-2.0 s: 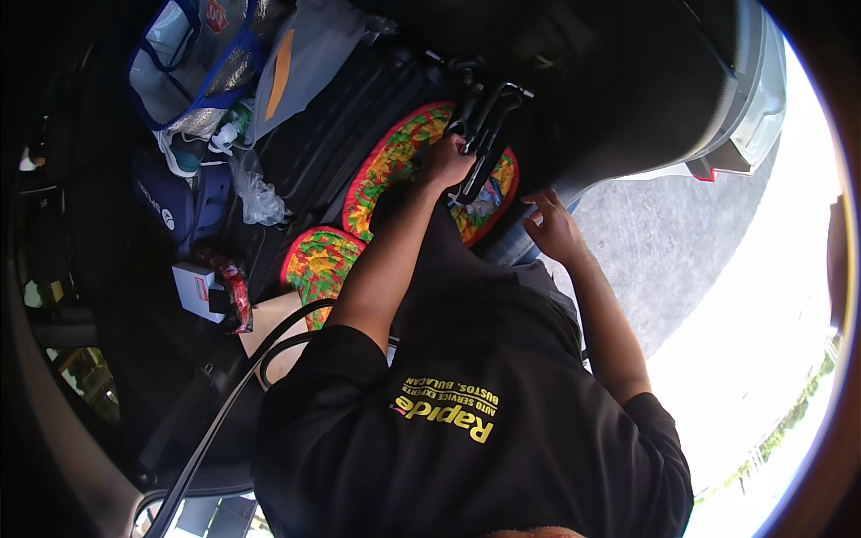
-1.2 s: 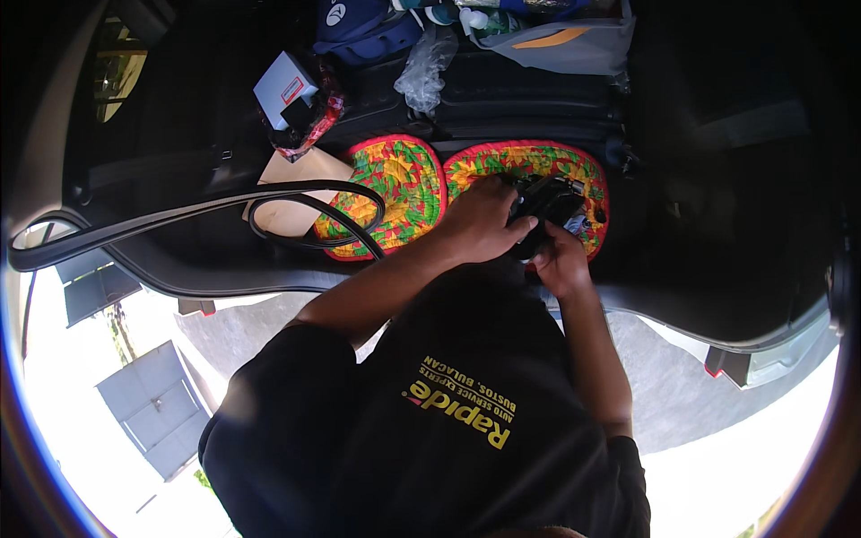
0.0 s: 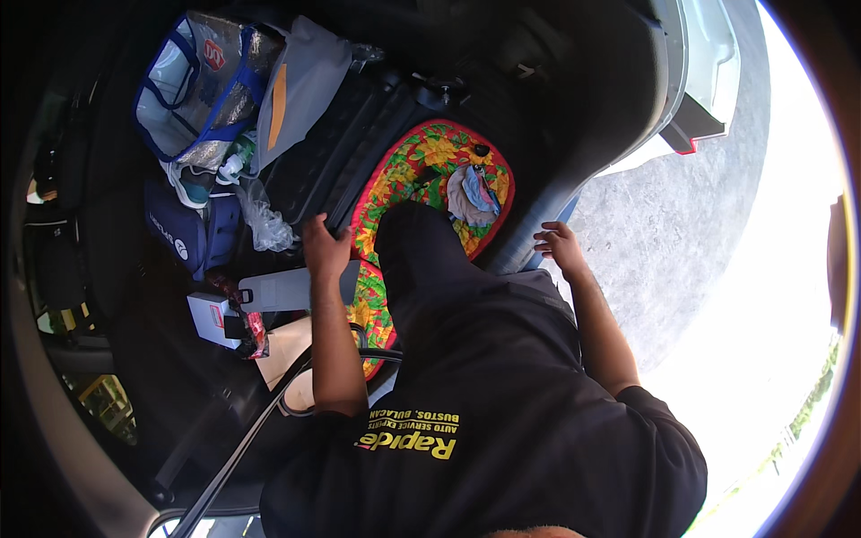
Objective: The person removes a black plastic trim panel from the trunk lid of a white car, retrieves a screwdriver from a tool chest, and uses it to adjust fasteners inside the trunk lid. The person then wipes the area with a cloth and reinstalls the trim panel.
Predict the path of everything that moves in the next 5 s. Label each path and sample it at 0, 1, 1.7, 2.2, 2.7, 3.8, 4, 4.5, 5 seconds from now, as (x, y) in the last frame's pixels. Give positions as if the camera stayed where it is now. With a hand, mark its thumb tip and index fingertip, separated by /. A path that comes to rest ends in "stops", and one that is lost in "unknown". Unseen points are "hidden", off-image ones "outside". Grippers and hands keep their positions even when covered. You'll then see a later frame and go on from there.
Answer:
left hand: (346, 228)/(322, 214) (359, 153)/(327, 129) (358, 152)/(326, 130) (357, 153)/(326, 130) (362, 154)/(329, 130) (375, 105)/(345, 90) (429, 29)/(399, 24) outside/(436, 4) (430, 8)/(430, 14)
right hand: (545, 231)/(542, 223) (521, 39)/(517, 29) (424, 52)/(437, 25) (452, 18)/(458, 5) (490, 4)/outside outside (477, 2)/(476, 1) outside outside

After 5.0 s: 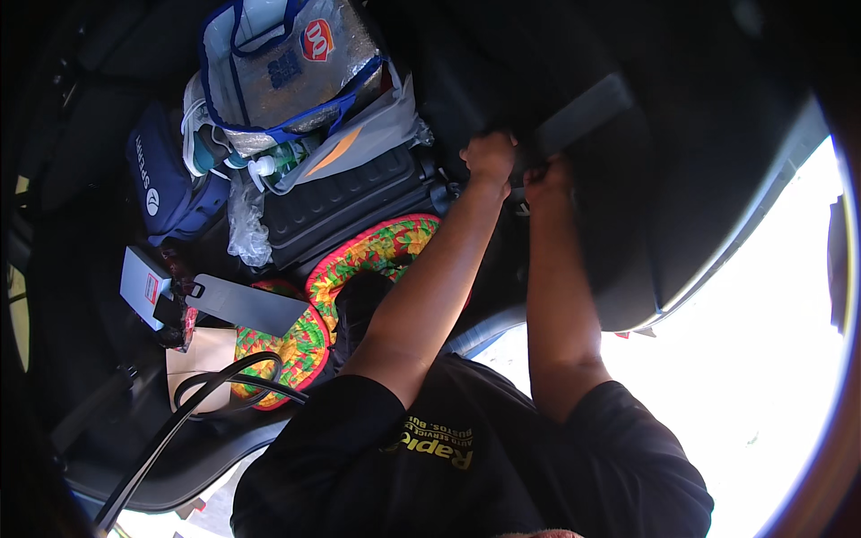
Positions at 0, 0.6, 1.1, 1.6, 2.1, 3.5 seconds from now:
long curved black trim panel: (464, 83) (446, 41) (481, 1) (264, 324) (170, 312) (196, 303)
left hand: (504, 140)/(497, 140) (516, 71)/(493, 75) outside (369, 263)/(365, 214) (210, 352)/(198, 333) (289, 303)/(266, 311)
right hand: (550, 152)/(546, 147) (573, 108)/(551, 98) (602, 139)/(587, 126) (568, 163)/(585, 143) (506, 227)/(516, 198) (483, 327)/(485, 310)

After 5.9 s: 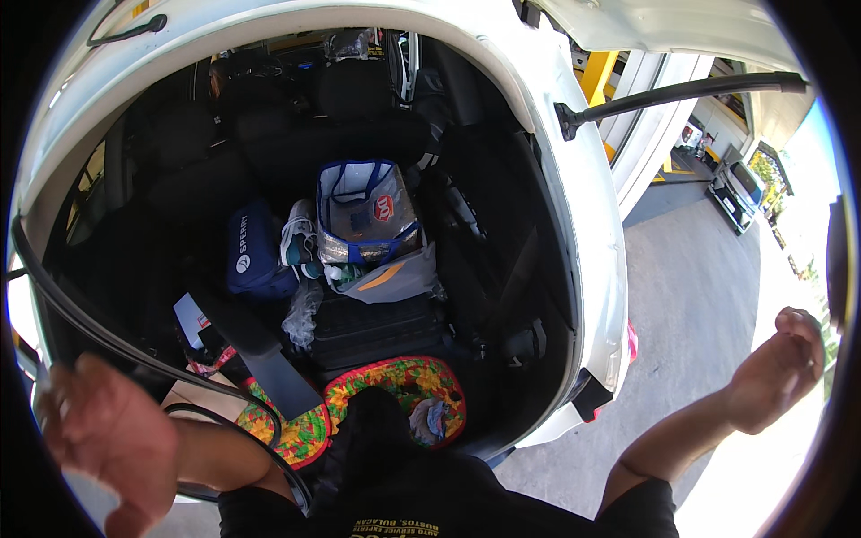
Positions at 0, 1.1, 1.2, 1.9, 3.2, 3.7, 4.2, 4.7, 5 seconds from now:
right hand: (779, 368)/(802, 317) (581, 311)/(618, 285) (583, 314)/(624, 290) (575, 315)/(626, 291) (580, 312)/(628, 287) (583, 318)/(632, 297) (588, 311)/(640, 291) (598, 303)/(647, 278) (596, 310)/(643, 286)

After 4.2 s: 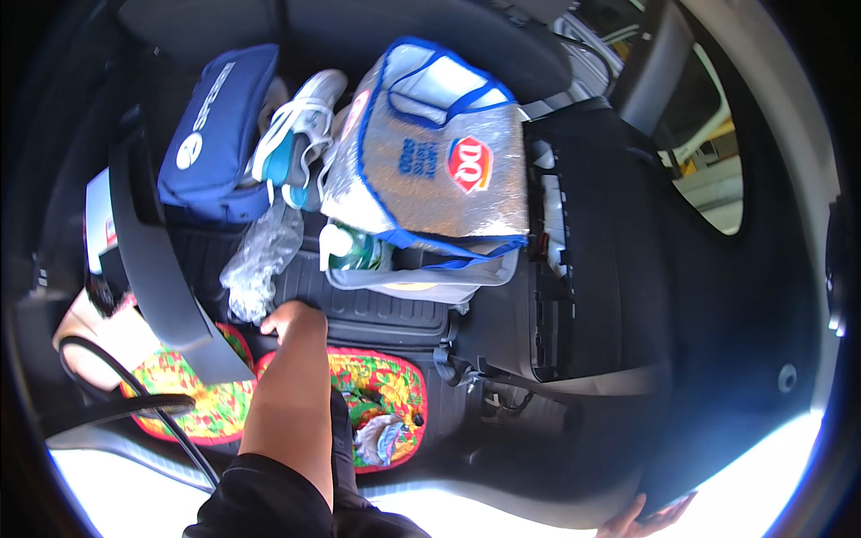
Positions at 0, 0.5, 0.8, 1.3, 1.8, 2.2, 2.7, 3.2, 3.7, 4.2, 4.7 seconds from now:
right hand: (647, 491)/(689, 492) (659, 488)/(703, 488) (653, 493)/(696, 494) (638, 497)/(677, 495) (631, 499)/(669, 496) (626, 498)/(670, 493) (630, 498)/(674, 493) (632, 494)/(680, 489) (635, 493)/(686, 486) stops

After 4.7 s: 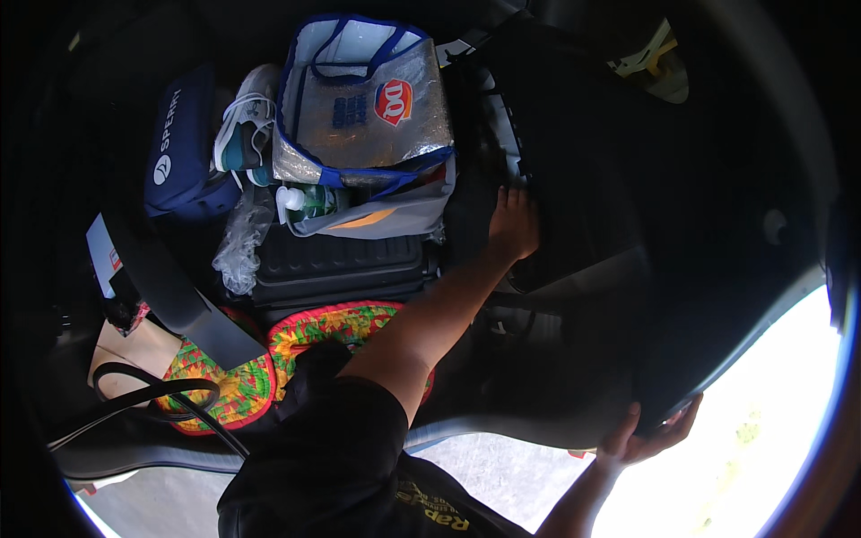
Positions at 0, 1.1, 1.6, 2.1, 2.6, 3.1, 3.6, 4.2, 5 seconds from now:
left hand: (535, 222)/(528, 200) (545, 215)/(525, 189) (387, 300)/(384, 279) (333, 332)/(304, 327) (343, 328)/(328, 331) (340, 326)/(317, 330) (315, 337)/(299, 329) (324, 323)/(316, 316) (530, 330)/(540, 282)

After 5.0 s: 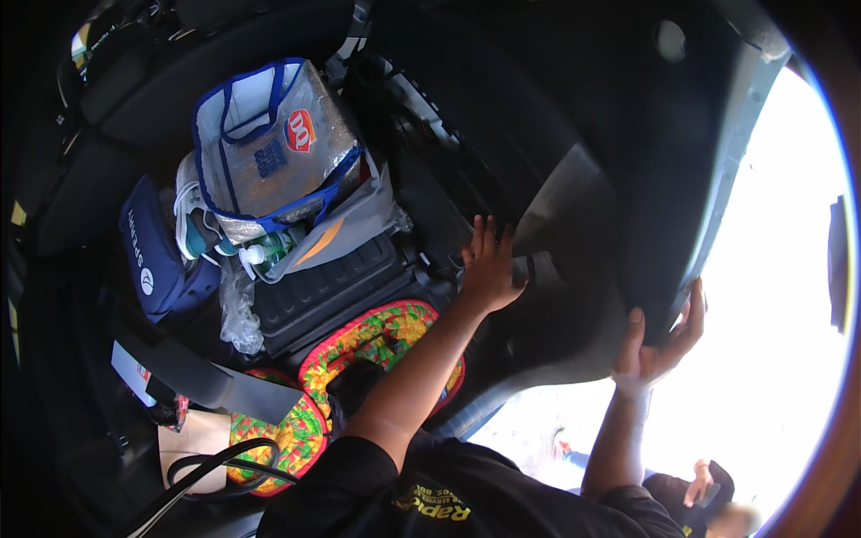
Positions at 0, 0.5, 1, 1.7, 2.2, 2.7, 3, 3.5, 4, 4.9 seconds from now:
left hand: (521, 276)/(509, 227) (557, 280)/(555, 238) (546, 191)/(505, 157) (571, 215)/(520, 153) (563, 213)/(523, 157) (520, 251)/(507, 231) (557, 255)/(568, 237) (647, 250)/(607, 162) (483, 482)/(467, 470) (540, 399)/(535, 396)
right hand: (644, 308)/(699, 281) (640, 306)/(697, 276) (653, 310)/(716, 283) (676, 320)/(727, 292) (642, 308)/(713, 285) (620, 317)/(702, 268) (617, 307)/(689, 258) (627, 303)/(674, 235) (562, 468)/(555, 462) (691, 274)/(687, 267)

